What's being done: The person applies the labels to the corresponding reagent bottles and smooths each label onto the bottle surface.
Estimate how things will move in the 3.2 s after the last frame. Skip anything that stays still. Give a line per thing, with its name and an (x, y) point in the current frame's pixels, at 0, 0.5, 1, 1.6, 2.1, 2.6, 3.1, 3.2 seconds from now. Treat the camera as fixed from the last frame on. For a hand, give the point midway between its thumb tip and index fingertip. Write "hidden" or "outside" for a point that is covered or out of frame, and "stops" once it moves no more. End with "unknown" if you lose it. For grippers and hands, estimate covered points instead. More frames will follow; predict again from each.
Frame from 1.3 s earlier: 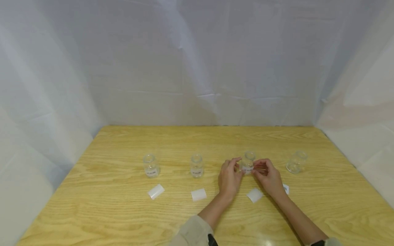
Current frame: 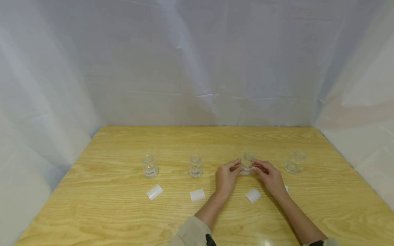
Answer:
left hand: (236, 161) (235, 160) (237, 163) (236, 164) (237, 163) (236, 161) (236, 162) (242, 166)
right hand: (246, 163) (247, 164) (245, 166) (247, 164) (248, 162) (247, 162) (258, 161) (264, 164)

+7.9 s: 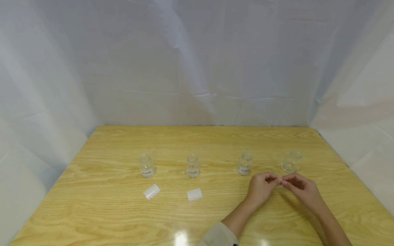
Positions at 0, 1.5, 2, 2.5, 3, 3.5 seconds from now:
white handwritten label: (281, 180) (287, 177) (293, 174) (298, 172) (296, 173) (291, 175)
white label backing paper: hidden (280, 180) (277, 175) (284, 189) (285, 192) (288, 194)
left hand: (273, 177) (266, 176) (263, 175) (269, 186) (268, 184) (281, 178)
right hand: (275, 179) (285, 174) (291, 172) (297, 170) (295, 170) (290, 171)

